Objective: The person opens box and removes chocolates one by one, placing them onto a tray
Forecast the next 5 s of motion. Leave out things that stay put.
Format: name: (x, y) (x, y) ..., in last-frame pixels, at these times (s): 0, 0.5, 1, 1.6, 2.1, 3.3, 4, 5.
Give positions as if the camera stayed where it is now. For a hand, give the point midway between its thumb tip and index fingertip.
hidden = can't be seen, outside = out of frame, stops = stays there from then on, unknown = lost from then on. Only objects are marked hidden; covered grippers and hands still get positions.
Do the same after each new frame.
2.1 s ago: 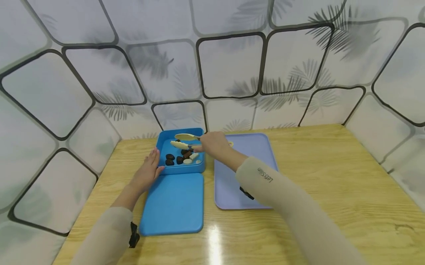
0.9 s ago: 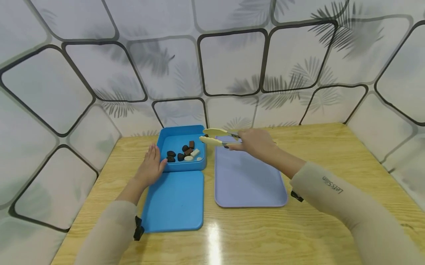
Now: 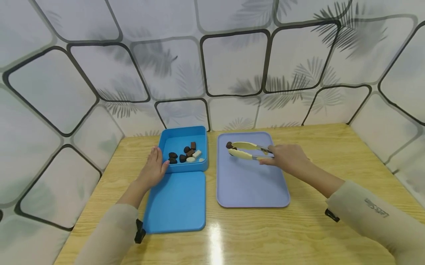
cream-tipped metal tongs: (256, 152) (257, 152) (255, 149) (239, 144) (222, 137) (196, 150) (193, 151) (203, 145)
right hand: (269, 162) (268, 162) (266, 158) (249, 151) (232, 145) (208, 155) (205, 153) (215, 151)

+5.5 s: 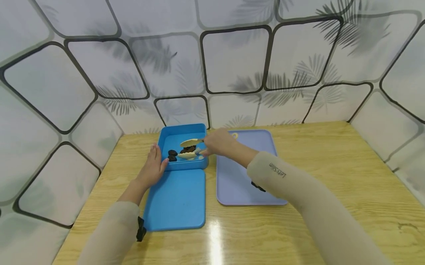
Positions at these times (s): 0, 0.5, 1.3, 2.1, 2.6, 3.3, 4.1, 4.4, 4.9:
cream-tipped metal tongs: (197, 148) (195, 149) (198, 146) (211, 148) (232, 154) (261, 155) (271, 152) stops
dark teardrop-shaped chocolate: (183, 152) (183, 151) (184, 148) (188, 148) (209, 152) (237, 151) (249, 148) stops
right hand: (209, 152) (205, 151) (210, 150) (224, 154) (242, 159) (273, 162) (282, 160) stops

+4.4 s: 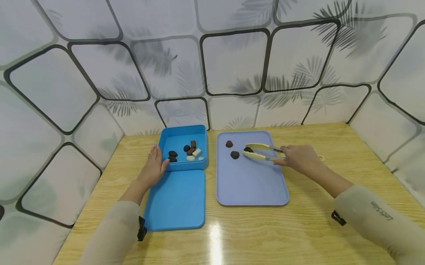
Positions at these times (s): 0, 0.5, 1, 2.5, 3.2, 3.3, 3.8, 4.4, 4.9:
cream-tipped metal tongs: (270, 153) (271, 155) (271, 154) (278, 149) (289, 147) (289, 147) (275, 156) (276, 155) (271, 155)
dark teardrop-shaped chocolate: (248, 149) (248, 151) (250, 149) hidden (264, 146) (264, 146) (249, 159) (249, 157) (245, 154)
right hand: (280, 160) (282, 160) (283, 160) (285, 157) (297, 154) (297, 155) (284, 162) (287, 159) (281, 158)

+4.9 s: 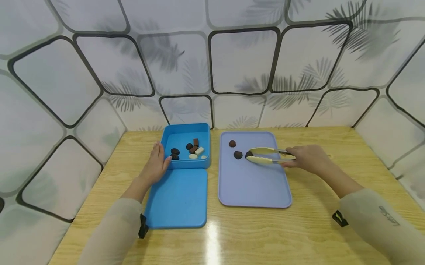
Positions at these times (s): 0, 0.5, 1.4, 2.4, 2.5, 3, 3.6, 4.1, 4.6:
cream-tipped metal tongs: (276, 156) (273, 150) (254, 138) (227, 135) (223, 135) (205, 139) (195, 143) (189, 144) (187, 147)
right hand: (286, 160) (284, 156) (263, 143) (236, 138) (232, 138) (214, 142) (204, 150) (198, 151) (196, 153)

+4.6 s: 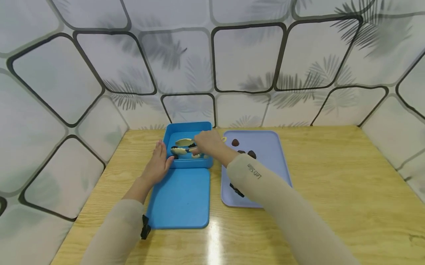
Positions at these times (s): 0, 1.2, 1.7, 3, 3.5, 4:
cream-tipped metal tongs: (189, 146) (199, 141) (200, 143) (252, 137) (266, 141) (271, 144)
dark oval chocolate: (175, 148) (181, 139) (178, 142) (228, 135) (244, 139) (251, 144)
right hand: (198, 152) (209, 148) (212, 148) (266, 143) (279, 146) (283, 150)

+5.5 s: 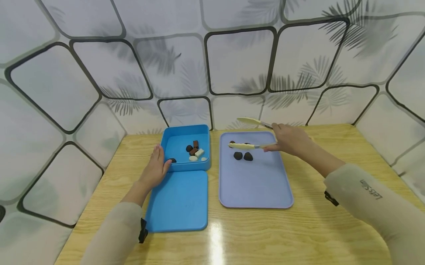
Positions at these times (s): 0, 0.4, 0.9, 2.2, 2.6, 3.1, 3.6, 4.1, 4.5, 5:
cream-tipped metal tongs: (260, 135) (247, 134) (229, 134) (199, 142) (193, 144) (189, 149) (186, 152) (192, 146) (194, 145) (203, 143)
dark chocolate piece: (173, 160) (173, 160) (173, 160) (173, 160) (173, 160) (173, 160) (168, 156) (175, 149) (174, 146) (179, 145)
right hand: (269, 140) (257, 137) (238, 136) (207, 140) (199, 143) (197, 148) (197, 154) (204, 150) (205, 145) (213, 143)

